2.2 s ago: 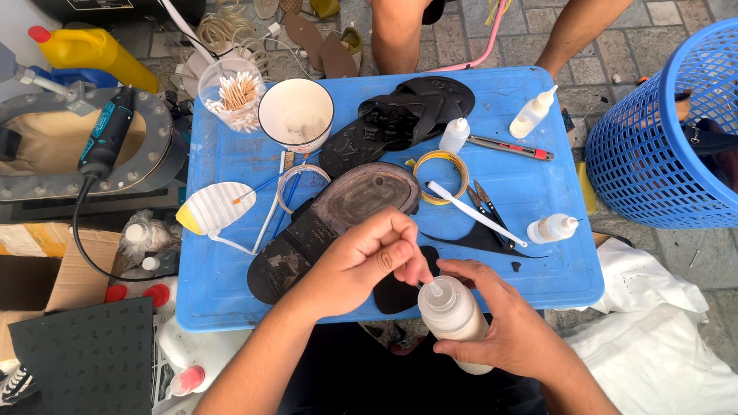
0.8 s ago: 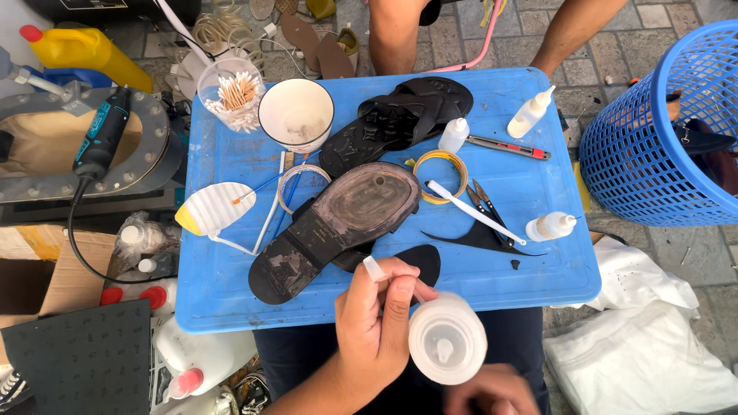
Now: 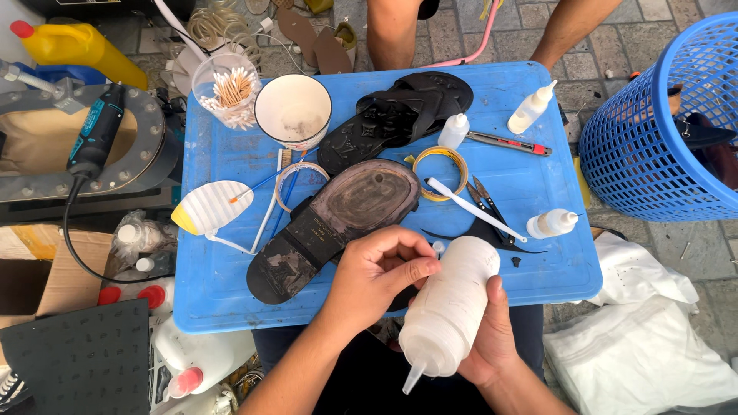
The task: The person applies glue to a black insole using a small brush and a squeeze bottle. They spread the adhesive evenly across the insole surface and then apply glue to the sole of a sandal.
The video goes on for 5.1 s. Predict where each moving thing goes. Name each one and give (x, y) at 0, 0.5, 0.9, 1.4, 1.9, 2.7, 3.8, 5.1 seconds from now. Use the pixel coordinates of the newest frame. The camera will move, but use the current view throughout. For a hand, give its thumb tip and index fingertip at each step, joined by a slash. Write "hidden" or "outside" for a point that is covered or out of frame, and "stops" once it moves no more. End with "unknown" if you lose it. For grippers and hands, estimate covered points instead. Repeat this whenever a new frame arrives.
large translucent glue squeeze bottle: (450, 307) (459, 290) (467, 280) (504, 257) (536, 243) (531, 235) (526, 236) (518, 266)
black oval insole piece: (402, 297) (402, 297) (406, 283) (409, 268) (406, 277) (410, 274) (424, 271) (418, 255)
left hand: (436, 264)/(430, 257) (430, 272)/(439, 250) (430, 281)/(449, 257) (401, 292)/(385, 258) (416, 291)/(418, 263) (360, 248)/(423, 234) (393, 248)/(426, 246) (388, 241)/(415, 233)
right hand: (504, 277)/(432, 265) (509, 269)/(452, 248) (512, 255)/(445, 239) (533, 265)/(506, 222) (558, 255)/(543, 210) (529, 253)/(553, 201) (513, 253)/(541, 204) (513, 287)/(529, 228)

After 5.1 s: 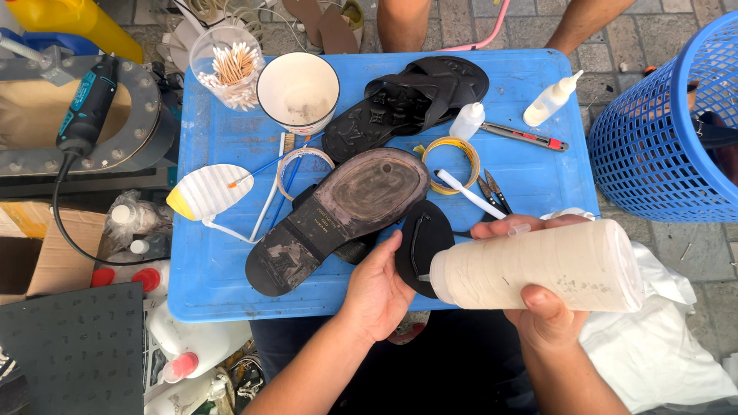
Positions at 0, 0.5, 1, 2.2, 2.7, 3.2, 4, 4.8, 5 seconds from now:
large translucent glue squeeze bottle: (536, 267) (567, 263) (561, 235) (540, 182) (566, 143) (552, 148) stops
black oval insole piece: (423, 248) (421, 253) (421, 263) (400, 258) (397, 256) (394, 253) (401, 254) (404, 254) (406, 249)
white toothbrush with black bristles: (476, 199) (476, 199) (476, 199) (476, 199) (476, 199) (476, 199) (453, 209) (444, 226) (434, 247)
left hand: (393, 233)/(420, 225) (389, 234)/(416, 228) (391, 244)/(422, 240) (364, 243)/(391, 236) (364, 243)/(390, 240) (362, 242)/(385, 237) (370, 243)/(392, 233) (369, 239)/(394, 230) (372, 239)/(395, 225)
right hand: (529, 289)/(547, 226) (555, 274)/(584, 225) (543, 245)/(575, 197) (548, 164)/(519, 158) (566, 150)/(528, 131) (583, 182)/(519, 180) (462, 231)/(470, 214) (461, 259)/(463, 245) (457, 274)/(455, 254)

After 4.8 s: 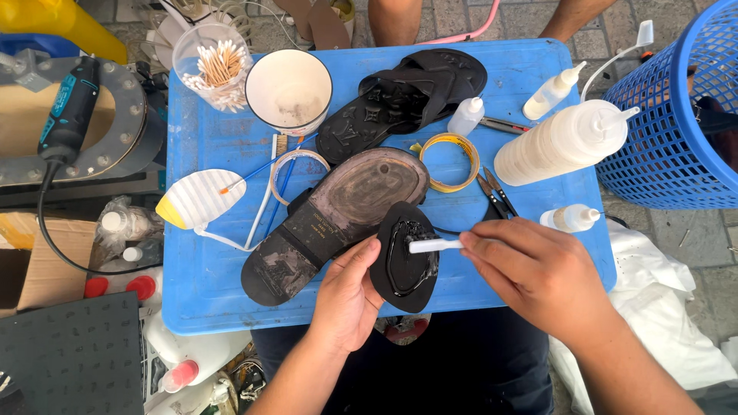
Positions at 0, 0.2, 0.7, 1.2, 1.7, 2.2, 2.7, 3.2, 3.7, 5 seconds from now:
black oval insole piece: (405, 257) (407, 251) (408, 244) (404, 241) (403, 239) (420, 251) (407, 244) (392, 239) (410, 247) (413, 236)
white toothbrush with black bristles: (457, 244) (448, 270) (456, 245) (456, 259) (464, 252) (465, 241) (463, 249) (448, 278) (454, 270) (477, 246)
left hand: (369, 243)/(394, 232) (372, 242)/(395, 227) (373, 250)/(388, 222) (374, 256)/(380, 223) (373, 256)/(378, 216) (384, 259)/(400, 224) (373, 255)/(386, 220) (366, 260)/(363, 233) (378, 259)/(382, 233) (377, 243)/(391, 205)
right hand: (466, 263)/(467, 248) (463, 279)/(460, 259) (471, 267)/(470, 248) (470, 279)/(469, 258) (476, 272)/(479, 255) (483, 256)/(478, 239) (487, 266)/(482, 246) (462, 295)/(464, 275) (472, 285)/(471, 266) (496, 268)/(493, 251)

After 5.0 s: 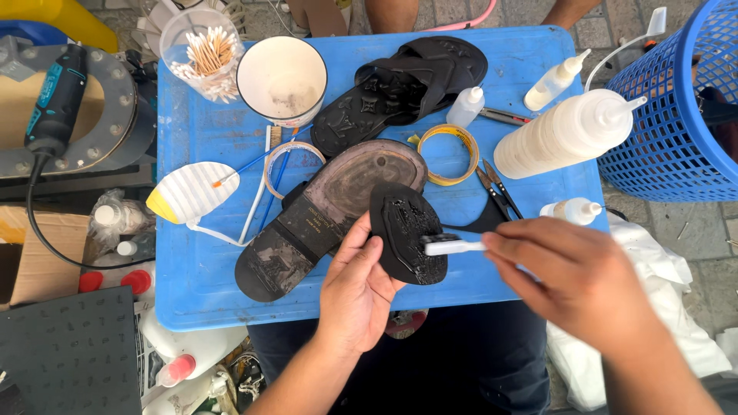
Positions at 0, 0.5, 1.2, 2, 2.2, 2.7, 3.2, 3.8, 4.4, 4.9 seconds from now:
black oval insole piece: (408, 233) (393, 227) (416, 262) (416, 250) (411, 242) (413, 242) (408, 239) (411, 235) (410, 235) (407, 228)
white toothbrush with black bristles: (474, 246) (458, 273) (499, 236) (498, 239) (488, 261) (510, 229) (488, 255) (477, 258) (477, 247) (470, 274)
left hand: (372, 240)/(386, 201) (366, 246)/(371, 209) (359, 254)/(395, 226) (360, 243)/(398, 246) (354, 241)/(393, 238) (355, 241)/(394, 236) (353, 240)/(392, 235) (359, 239)/(390, 235) (357, 239)/(392, 233) (352, 235)/(385, 227)
right hand: (493, 265)/(490, 247) (470, 286)/(470, 268) (478, 271)/(473, 250) (508, 256)/(504, 235) (501, 268)/(499, 249) (520, 244)/(521, 226) (500, 263)/(499, 246) (491, 269)/(490, 253) (488, 263)/(488, 246) (485, 282)/(484, 267)

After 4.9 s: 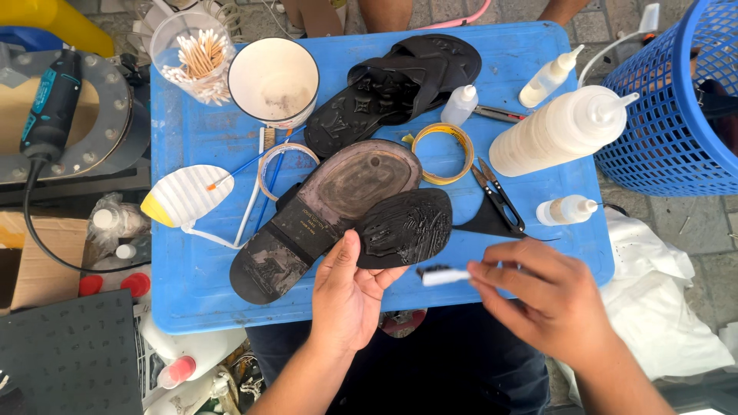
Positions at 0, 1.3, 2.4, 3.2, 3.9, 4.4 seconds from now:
black oval insole piece: (402, 228) (407, 225) (417, 270) (398, 250) (389, 240) (389, 241)
white toothbrush with black bristles: (466, 274) (418, 285) (471, 255) (441, 266) (433, 299) (431, 263)
left hand: (347, 236)/(380, 228) (353, 249)/(390, 224) (346, 240)/(423, 225) (350, 223)/(387, 182) (341, 219)/(373, 173) (341, 227)/(364, 175)
right hand: (481, 282)/(479, 267) (438, 289)/(434, 272) (459, 271)/(451, 246) (454, 287)/(452, 270) (448, 297)/(448, 281) (439, 286)/(440, 273)

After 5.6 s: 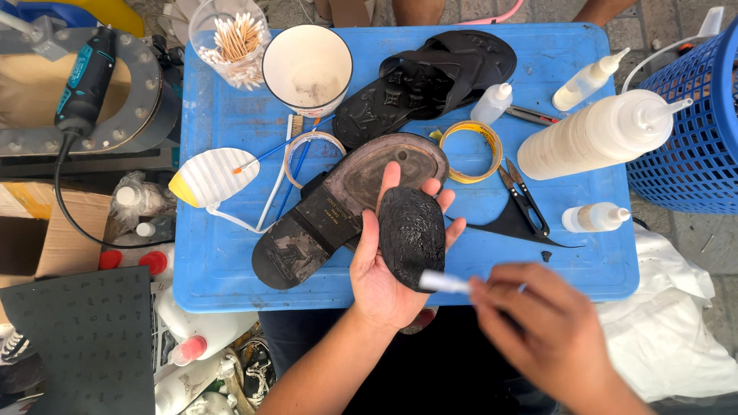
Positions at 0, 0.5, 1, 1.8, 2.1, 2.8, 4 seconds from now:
black oval insole piece: (412, 239) (415, 245) (413, 244) (420, 245) (426, 249) (413, 241) (422, 259)
white toothbrush with black bristles: (466, 287) (473, 243) (453, 258) (454, 296) (454, 287) (463, 298) (433, 279)
left hand: (363, 210)/(397, 164) (367, 213)/(403, 168) (368, 210)/(403, 166) (379, 206)/(415, 166) (389, 205)/(428, 168) (370, 200)/(406, 163) (330, 232)/(431, 190)
right hand: (477, 299)/(480, 282) (477, 259)/(482, 245) (460, 274)/(465, 262) (470, 301)/(467, 288) (469, 294)/(462, 280) (477, 301)/(474, 291) (447, 283)/(445, 265)

